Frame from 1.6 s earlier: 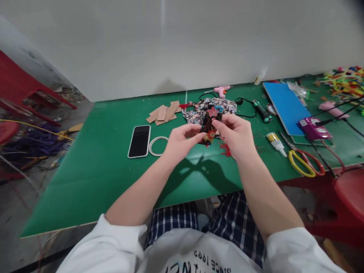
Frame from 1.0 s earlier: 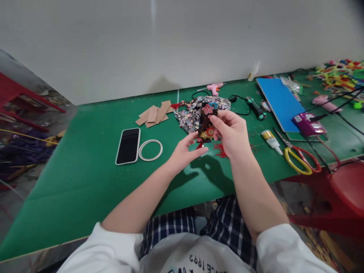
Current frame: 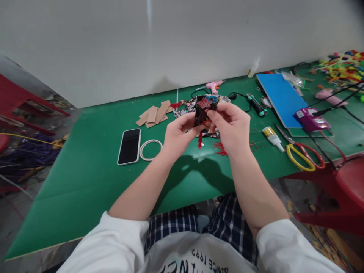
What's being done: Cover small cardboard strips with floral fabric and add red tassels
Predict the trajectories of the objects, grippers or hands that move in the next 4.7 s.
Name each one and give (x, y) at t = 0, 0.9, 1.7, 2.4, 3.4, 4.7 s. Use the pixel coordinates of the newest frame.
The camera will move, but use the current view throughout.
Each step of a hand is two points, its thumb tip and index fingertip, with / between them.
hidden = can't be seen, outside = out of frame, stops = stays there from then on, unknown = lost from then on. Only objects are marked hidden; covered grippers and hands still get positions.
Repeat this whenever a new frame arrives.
floral fabric-covered cardboard strip: (203, 114) (203, 117) (213, 116) (216, 116) (197, 113) (185, 112)
small red tassel: (200, 140) (200, 140) (202, 141) (208, 135) (195, 140) (198, 137)
left hand: (205, 128)/(203, 116) (206, 128)/(201, 114) (213, 143)/(210, 132) (201, 139)/(206, 135) (196, 120)/(194, 120) (193, 121)/(190, 117)
right hand: (210, 110)/(209, 110) (207, 111)/(208, 113) (217, 105)/(219, 110) (221, 107)/(223, 109) (207, 117)/(202, 119) (194, 127)/(195, 132)

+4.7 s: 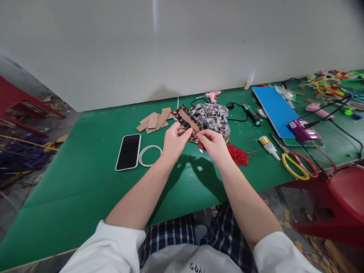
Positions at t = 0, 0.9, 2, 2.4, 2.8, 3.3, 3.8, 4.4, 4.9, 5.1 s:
floral fabric-covered cardboard strip: (188, 121) (182, 119) (201, 123) (202, 123) (207, 121) (198, 140) (187, 168) stops
small red tassel: (199, 144) (196, 149) (197, 147) (196, 151) (194, 144) (184, 155) (180, 178) (178, 181) (181, 182) (184, 185)
left hand: (195, 129)/(192, 125) (191, 126)/(185, 124) (198, 129)/(199, 132) (206, 140)/(204, 127) (202, 138)/(200, 138) (192, 145)/(190, 149) (183, 174)/(183, 176) (184, 178)/(184, 179) (182, 183)/(184, 178) (183, 189)/(185, 186)
right hand: (196, 135)/(196, 139) (191, 136)/(189, 142) (205, 131)/(204, 130) (206, 130)/(206, 129) (210, 128)/(210, 127) (199, 143)/(201, 142) (187, 169)/(181, 167) (186, 175)/(185, 177) (188, 173)/(188, 176) (187, 173)/(189, 176)

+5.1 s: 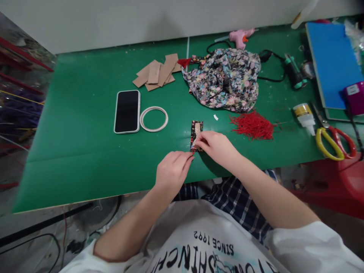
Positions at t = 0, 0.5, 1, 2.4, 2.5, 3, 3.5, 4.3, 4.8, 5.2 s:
left hand: (192, 159)/(193, 155) (190, 161)/(191, 159) (191, 161)/(193, 158) (194, 156)/(196, 148) (194, 156)/(196, 147) (195, 156)/(197, 147) (195, 157)/(196, 148) stops
right hand: (197, 142)/(198, 146) (196, 142)/(197, 144) (196, 142)/(197, 143) (199, 144)/(198, 146) (199, 144)/(198, 146) (203, 146)/(201, 147) (205, 152)/(196, 145) (205, 149)/(196, 145) stops

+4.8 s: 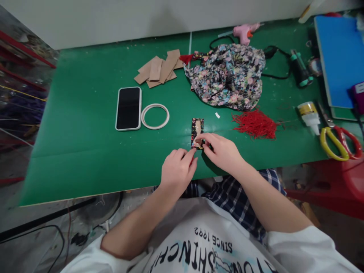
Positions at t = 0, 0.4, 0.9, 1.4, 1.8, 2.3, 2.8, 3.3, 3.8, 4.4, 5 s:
floral fabric-covered cardboard strip: (197, 133) (197, 133) (198, 134) (199, 137) (212, 112) (228, 94) (224, 105) (254, 26) (231, 58) (217, 71) (210, 122)
small red tassel: (192, 157) (192, 156) (192, 155) (191, 157) (190, 145) (208, 145) (211, 169) (218, 130) (224, 127) (210, 119) (186, 133)
left hand: (195, 158)/(196, 149) (194, 155)/(195, 147) (195, 155)/(195, 145) (195, 158)/(194, 140) (200, 144)/(192, 124) (206, 119)/(206, 109) (225, 120)/(224, 121) (224, 143)/(230, 139) (198, 92)/(197, 78) (219, 102)/(216, 90) (194, 132)/(198, 127)
right hand: (206, 145)/(197, 140) (205, 145)/(196, 143) (202, 129)/(197, 122) (199, 119)/(195, 109) (220, 79)/(216, 58) unknown

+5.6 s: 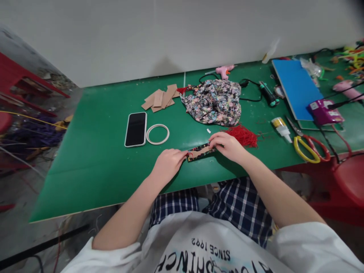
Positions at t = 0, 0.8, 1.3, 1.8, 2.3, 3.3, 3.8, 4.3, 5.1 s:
floral fabric-covered cardboard strip: (201, 152) (196, 154) (195, 154) (193, 156) (192, 154) stops
left hand: (185, 157)/(188, 153) (186, 156)/(183, 157) (181, 155)/(181, 151) (180, 159)/(184, 154) (181, 166)/(186, 162) (181, 163)/(186, 160) (176, 166)/(179, 160) (185, 163)/(184, 162) (186, 163)/(187, 161)
right hand: (219, 144)/(210, 149) (200, 160)/(191, 154) (195, 156)/(191, 148) (188, 157)/(187, 156) (191, 156)/(189, 158) stops

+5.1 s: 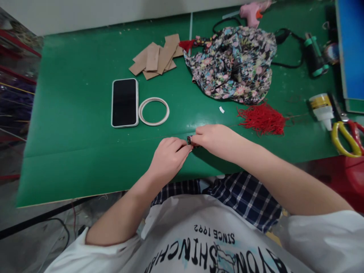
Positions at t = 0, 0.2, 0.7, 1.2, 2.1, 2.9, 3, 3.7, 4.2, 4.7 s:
left hand: (190, 151)/(191, 148) (191, 152)/(193, 148) (191, 151)/(194, 147) (192, 151)/(195, 146) (191, 152)/(195, 147) (196, 156)/(200, 146) (196, 159)/(201, 147) stops

